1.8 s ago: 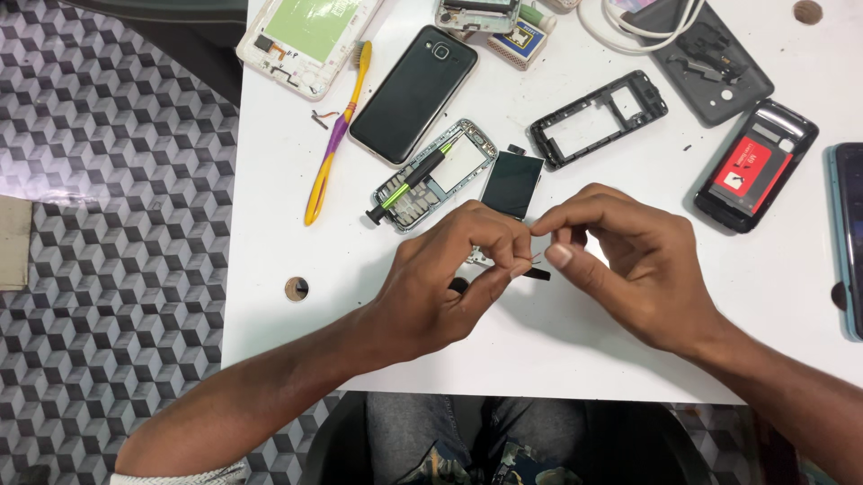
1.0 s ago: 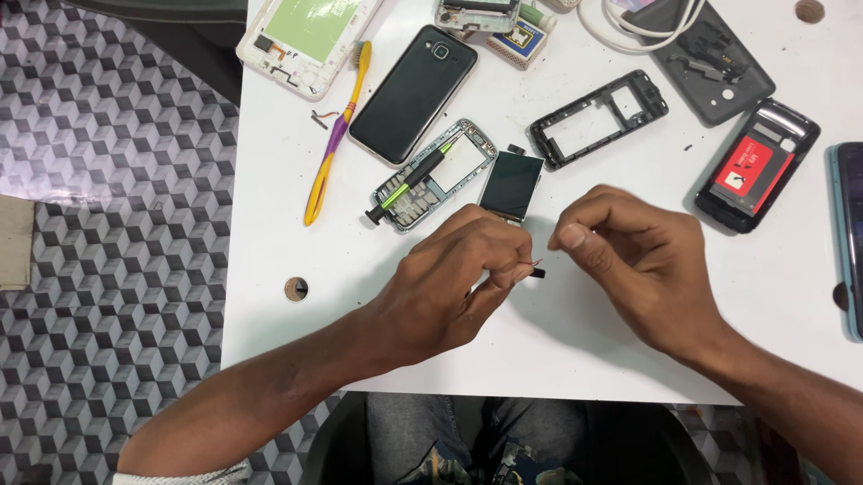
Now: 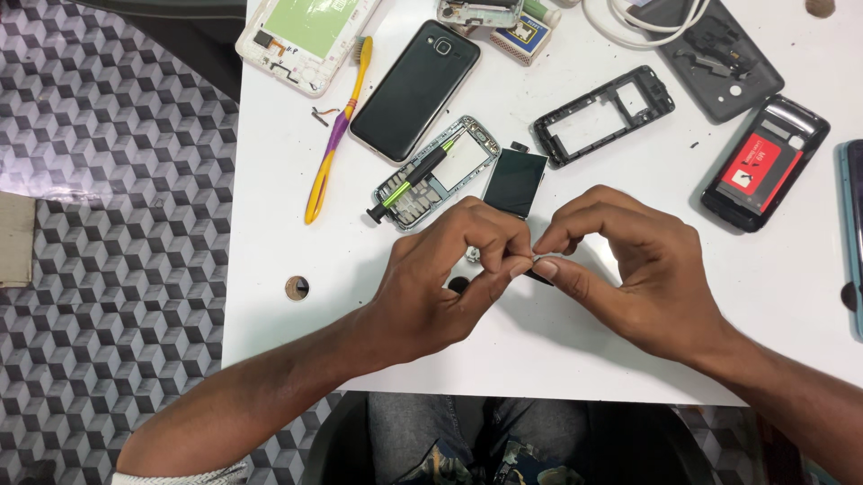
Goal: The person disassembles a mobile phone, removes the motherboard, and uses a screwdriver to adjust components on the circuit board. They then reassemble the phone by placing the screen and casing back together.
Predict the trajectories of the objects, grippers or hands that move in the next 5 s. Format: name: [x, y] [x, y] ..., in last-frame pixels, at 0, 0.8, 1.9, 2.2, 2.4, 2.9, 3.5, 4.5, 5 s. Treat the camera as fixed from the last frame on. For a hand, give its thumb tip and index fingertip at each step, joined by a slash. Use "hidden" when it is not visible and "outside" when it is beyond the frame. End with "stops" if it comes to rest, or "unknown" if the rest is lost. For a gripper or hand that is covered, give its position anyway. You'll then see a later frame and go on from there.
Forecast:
small black speaker with wires: [538, 276] [536, 275] [522, 248] [552, 199] [612, 136] [552, 176] [546, 216] [569, 247] [569, 247]
green and black screwdriver: [414, 178] [414, 178] [414, 178] [414, 178] [414, 178] [414, 178] [414, 178] [463, 141] [410, 163]
left hand: [522, 270]/[495, 259] [528, 275]/[505, 267] [502, 234]/[477, 220] [483, 205]/[467, 187] [422, 141]/[412, 132] [507, 220]/[503, 167] [523, 230]/[528, 202] [454, 183]/[465, 170] [392, 174]/[394, 145]
right hand: [547, 273]/[542, 251] [553, 274]/[551, 257] [535, 280]/[545, 219] [568, 208]/[574, 188] [630, 147]/[637, 134] [572, 194]/[572, 168] [584, 208]/[580, 174] [731, 36]/[715, 41] [718, 49]/[708, 52]

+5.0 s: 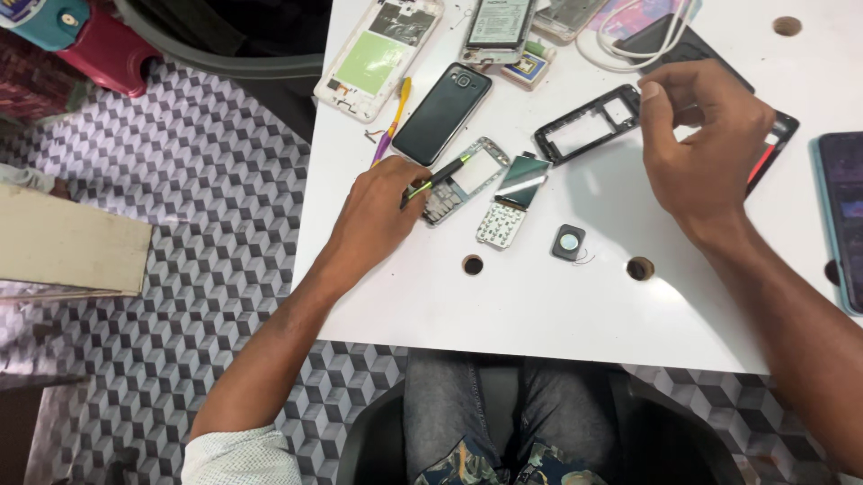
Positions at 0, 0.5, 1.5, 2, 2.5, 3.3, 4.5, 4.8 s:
green and black screwdriver: [436, 178] [374, 184] [379, 201] stops
phone circuit board with screen and keypad: [514, 201] [514, 201] [514, 201] [514, 201] [514, 201] [517, 208] [553, 175] [553, 174]
left hand: [424, 192]/[427, 171] [358, 204]/[358, 188] [394, 250]/[385, 224] [467, 384]/[465, 360] [474, 361]/[471, 331] [516, 216]/[495, 197] [527, 191]/[536, 165] [525, 200]/[533, 174]
right hand: [659, 87]/[652, 89] [652, 94]/[643, 93] [682, 76]/[673, 82] [691, 75]/[687, 79] [679, 106]/[673, 96] [550, 194]/[573, 206] [560, 183]/[539, 172] [561, 179]/[539, 173]

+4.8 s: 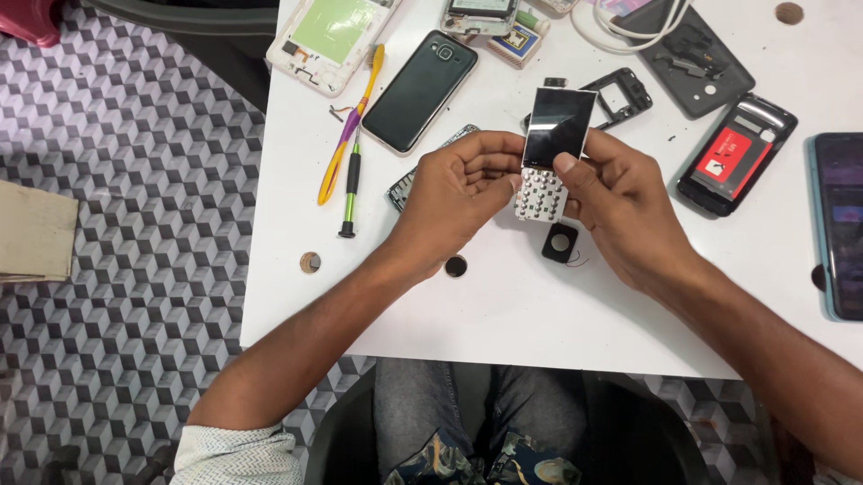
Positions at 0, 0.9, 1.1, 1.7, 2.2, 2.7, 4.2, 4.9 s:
right hand: [562, 158]/[536, 150] [555, 168]/[524, 147] [557, 166]/[529, 146] [558, 167]/[530, 151] [556, 168]/[529, 149] stops

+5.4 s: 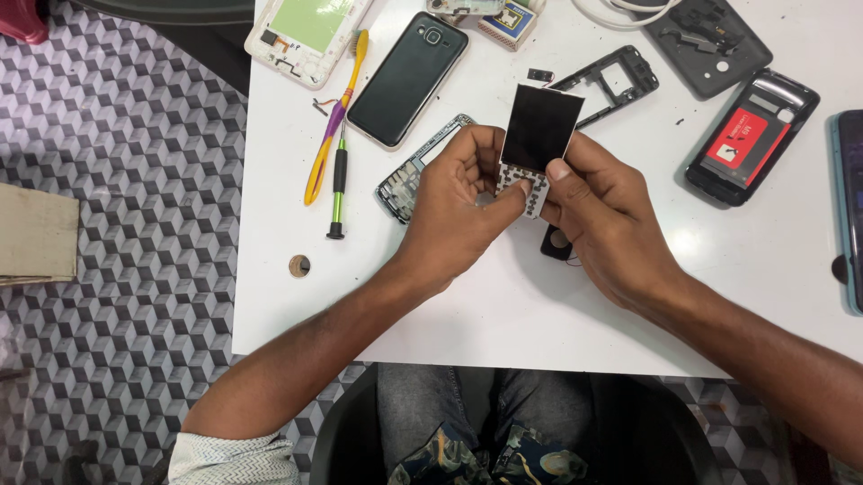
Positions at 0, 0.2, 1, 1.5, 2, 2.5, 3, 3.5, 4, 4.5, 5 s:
phone circuit board with screen and keypad: [537, 148] [535, 149] [532, 150] [528, 152] [529, 154] [533, 154] [532, 156] [559, 138] [551, 143] [554, 141] [557, 140]
left hand: [528, 186]/[523, 152] [528, 188]/[523, 154] [529, 187]/[524, 155] [531, 188]/[528, 159] [533, 194]/[533, 161] [534, 198]/[534, 162] [534, 199]/[537, 168] [516, 191]/[527, 163] [518, 188]/[524, 167] [518, 196]/[528, 169] [516, 203]/[531, 170]
right hand: [557, 165]/[518, 156] [555, 166]/[516, 152] [555, 167]/[517, 155] [551, 170]/[515, 152] [553, 172]/[517, 151] [558, 172]/[518, 151] [556, 172]/[517, 153] [581, 150]/[538, 142] [570, 157]/[528, 142] [577, 154]/[533, 140] [580, 152]/[536, 140]

